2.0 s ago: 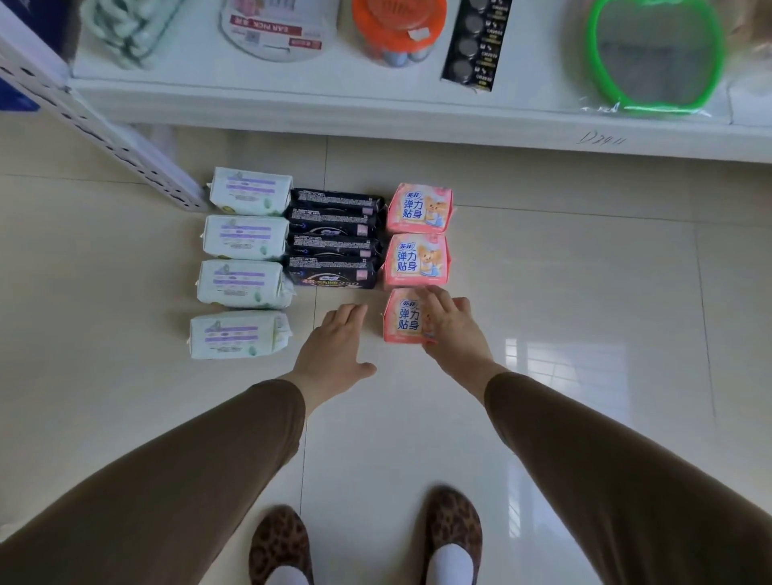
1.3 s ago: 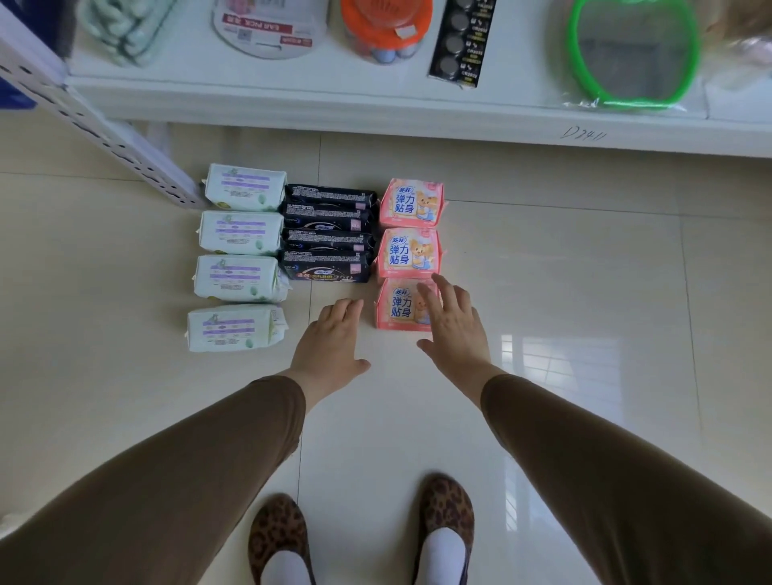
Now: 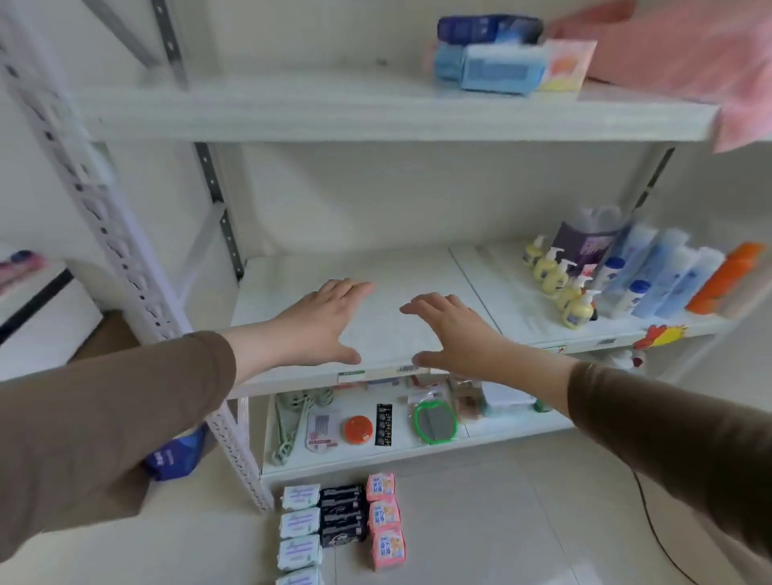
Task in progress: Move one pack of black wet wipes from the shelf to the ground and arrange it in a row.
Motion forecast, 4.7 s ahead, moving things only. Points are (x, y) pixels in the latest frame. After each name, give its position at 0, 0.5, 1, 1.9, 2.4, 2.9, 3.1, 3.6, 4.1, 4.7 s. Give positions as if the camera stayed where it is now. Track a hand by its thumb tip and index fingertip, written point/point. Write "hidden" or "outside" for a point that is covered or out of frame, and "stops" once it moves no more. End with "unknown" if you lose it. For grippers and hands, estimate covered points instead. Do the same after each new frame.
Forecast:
black and navy wipes pack: (489, 29) (489, 29) (489, 29) (498, 30) (486, 30) (494, 4) outside outside (548, 104) (439, 329)
left hand: (363, 357)/(371, 280) (444, 182)/(456, 99) (526, 31)/outside outside outside outside outside (462, 8)/outside (484, 147)/(455, 81) (369, 372)/(351, 318)
right hand: (412, 356)/(402, 305) (473, 186)/(469, 139) (571, 20)/(563, 8) (505, 5)/(513, 10) (501, 25)/(494, 3) outside outside outside (575, 102)/(561, 88) (468, 319)/(455, 310)

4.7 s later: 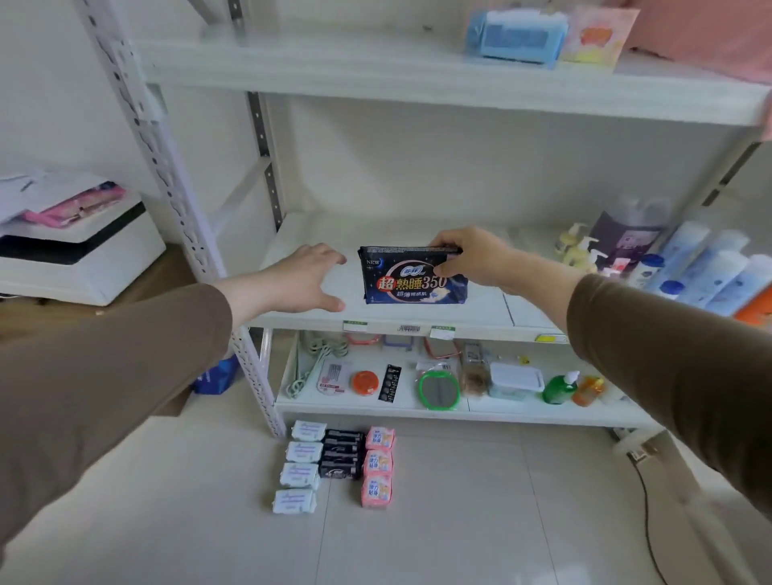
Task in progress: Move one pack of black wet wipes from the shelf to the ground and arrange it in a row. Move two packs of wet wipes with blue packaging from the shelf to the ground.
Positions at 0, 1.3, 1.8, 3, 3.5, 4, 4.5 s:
black and navy wipes pack: (413, 275) (331, 478) (334, 482) (333, 478) stops
left hand: (346, 304)/(342, 257) (299, 488)/(303, 461) (309, 498)/(313, 474) (314, 496)/(317, 472) (314, 469)/(319, 444) (320, 380)/(331, 338) (346, 243)/(367, 182)
right hand: (444, 272)/(433, 261) (345, 483)/(341, 472) (348, 488)/(344, 475) (351, 483)/(352, 472) (345, 465)/(348, 449) (353, 375)/(359, 349) (396, 248)/(410, 204)

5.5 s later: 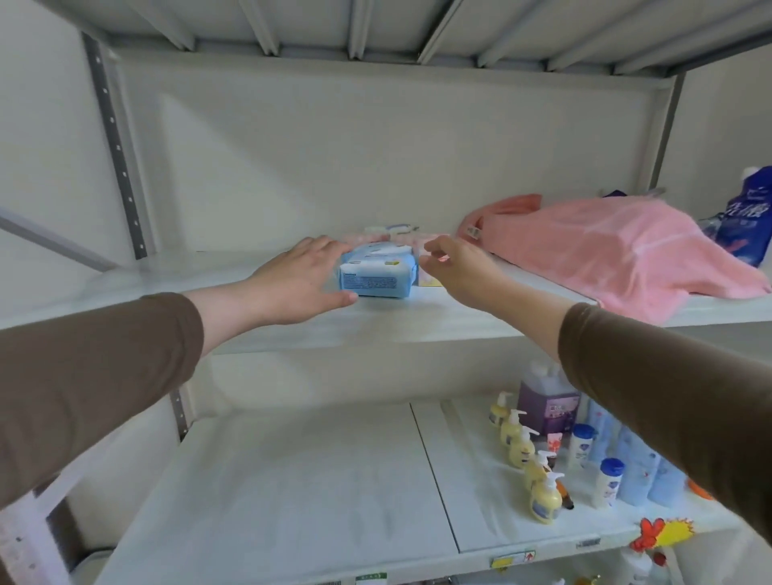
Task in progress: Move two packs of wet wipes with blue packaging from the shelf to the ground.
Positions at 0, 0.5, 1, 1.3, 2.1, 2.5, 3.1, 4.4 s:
light blue wipes pack: (376, 275) (381, 274) (403, 266) (415, 260) (402, 264) (382, 269) (370, 478) outside
light blue wipes pack: (378, 250) (378, 250) (378, 250) (348, 262) (311, 261) (289, 263) (215, 448) outside
left hand: (360, 293)/(365, 241) (353, 235)/(344, 218) (370, 234)/(355, 226) (368, 262)/(362, 262) (304, 260)/(300, 237) (273, 265)/(275, 245) (190, 465)/(202, 417) outside
right hand: (422, 257)/(427, 249) (385, 257)/(394, 243) (407, 275)/(409, 247) (420, 281)/(424, 240) (415, 271)/(409, 251) (400, 273)/(397, 252) (393, 451)/(387, 407) outside

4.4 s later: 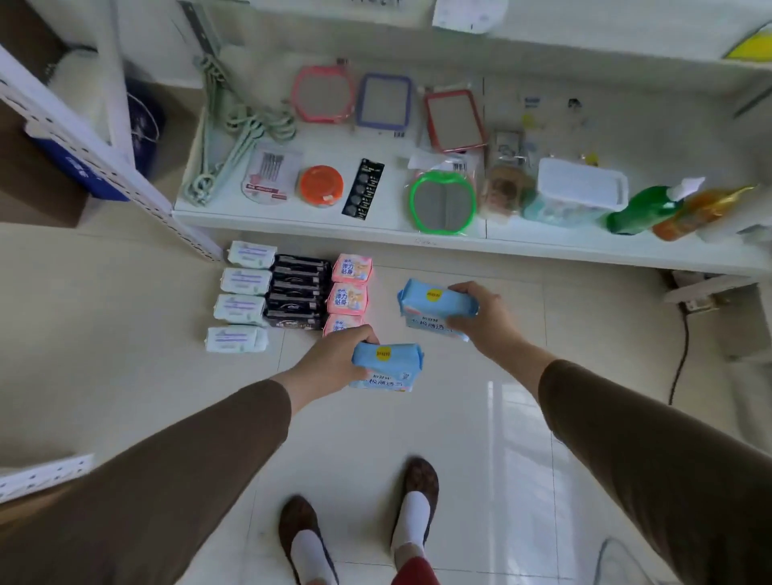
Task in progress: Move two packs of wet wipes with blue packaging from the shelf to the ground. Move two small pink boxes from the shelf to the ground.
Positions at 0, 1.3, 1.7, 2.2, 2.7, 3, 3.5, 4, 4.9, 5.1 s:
light blue wipes pack: (437, 308) (390, 323) stops
light blue wipes pack: (387, 365) (390, 345) stops
left hand: (364, 373)/(371, 357) (373, 348)/(375, 338) (374, 350)/(376, 331) (370, 356)/(372, 324) (369, 305)/(371, 222) (378, 110)/outside unknown
right hand: (452, 321)/(448, 292) (404, 332)/(396, 315) (402, 333)/(393, 311) (406, 338)/(407, 310) (436, 284)/(436, 223) (570, 94)/outside unknown

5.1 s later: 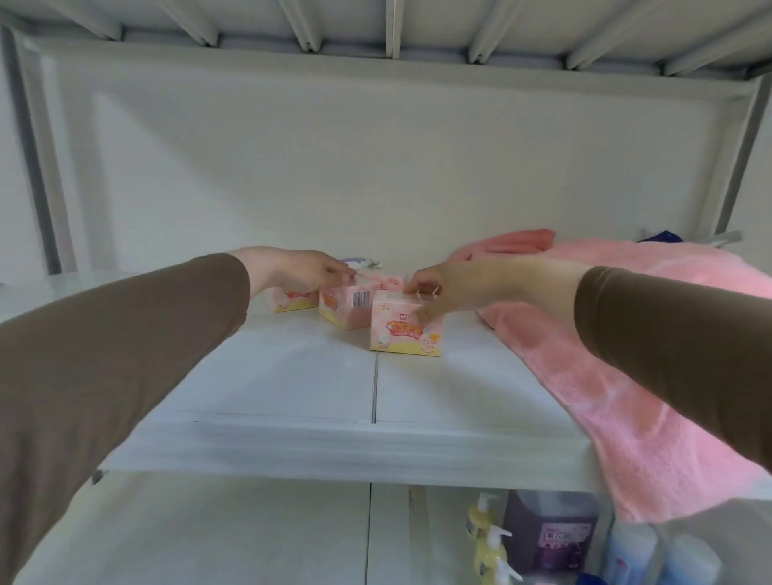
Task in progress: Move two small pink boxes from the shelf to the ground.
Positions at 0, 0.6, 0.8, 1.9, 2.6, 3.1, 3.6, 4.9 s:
small pink and yellow box: (407, 323) (422, 323) (417, 325) outside outside outside outside outside
small pink and yellow box: (350, 302) (347, 306) (333, 301) outside outside outside outside outside
left hand: (349, 279)/(356, 276) (335, 302)/(324, 286) (321, 297)/(314, 280) outside outside outside outside outside
right hand: (408, 320)/(407, 297) (437, 325)/(417, 291) (437, 325)/(421, 291) outside outside outside outside outside

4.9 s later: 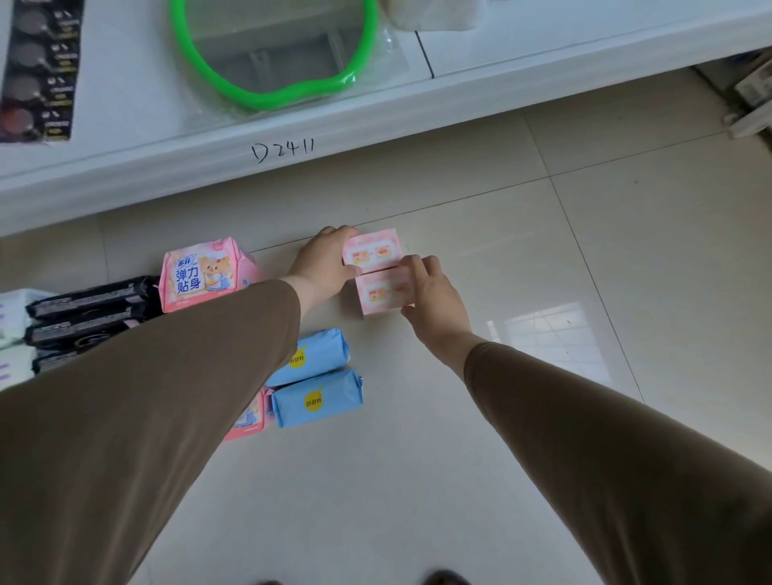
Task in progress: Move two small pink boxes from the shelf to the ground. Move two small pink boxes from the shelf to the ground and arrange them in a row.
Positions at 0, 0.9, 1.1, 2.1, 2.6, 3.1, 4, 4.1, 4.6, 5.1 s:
left hand: (358, 270)/(357, 239) (352, 267)/(352, 232) (352, 268)/(350, 223) unknown
right hand: (414, 310)/(403, 270) (408, 309)/(397, 258) (410, 308)/(402, 254) unknown

